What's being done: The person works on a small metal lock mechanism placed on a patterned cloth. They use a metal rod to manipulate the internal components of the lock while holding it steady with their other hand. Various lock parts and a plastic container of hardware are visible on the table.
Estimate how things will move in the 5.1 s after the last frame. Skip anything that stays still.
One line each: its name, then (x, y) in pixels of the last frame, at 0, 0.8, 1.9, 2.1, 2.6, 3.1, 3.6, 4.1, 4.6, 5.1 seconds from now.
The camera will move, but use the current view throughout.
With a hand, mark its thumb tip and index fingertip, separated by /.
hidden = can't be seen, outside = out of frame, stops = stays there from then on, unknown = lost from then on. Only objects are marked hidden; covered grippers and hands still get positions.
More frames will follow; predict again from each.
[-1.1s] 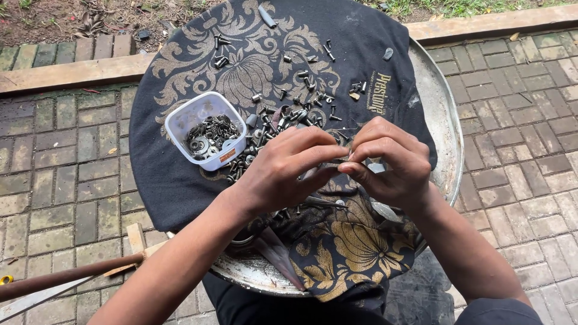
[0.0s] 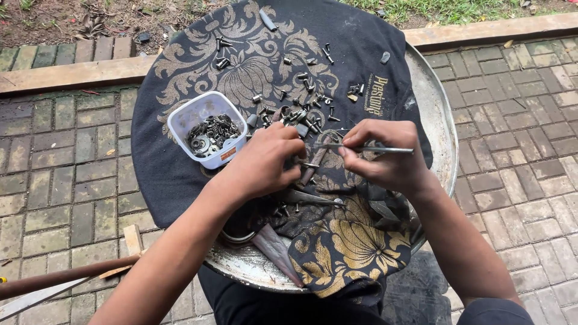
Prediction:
thin metal rod: (366, 149) (362, 157) (356, 179) (356, 178) (358, 174) (359, 172) (360, 171) (359, 170) (364, 171) (361, 177)
small metal lock part: (306, 164) (309, 159) (311, 159) (310, 159) (311, 161) (313, 161) (315, 161) (316, 161) (318, 165) (318, 165)
left hand: (295, 168)/(298, 156) (303, 162)/(298, 159) (301, 162)/(295, 160) (302, 163)/(296, 160) (303, 162)/(297, 161) (305, 161)/(299, 160) (305, 164)/(300, 162) (304, 165)/(299, 162) (308, 166)/(300, 166) (312, 166)/(301, 164)
right hand: (342, 149)/(353, 148) (344, 155)/(353, 160) (331, 175)/(352, 179) (331, 174)/(350, 177) (333, 172)/(352, 175) (335, 169)/(352, 173) (335, 169)/(353, 172) (336, 166)/(354, 172) (338, 168)/(358, 173) (336, 176)/(358, 179)

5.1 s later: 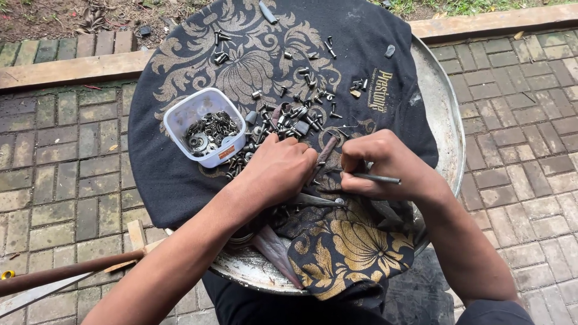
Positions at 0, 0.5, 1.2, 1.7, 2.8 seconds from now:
right hand: (337, 175)/(360, 178) (336, 175)/(356, 178) (337, 173)/(359, 179) (333, 174)/(356, 178) (340, 175)/(350, 171)

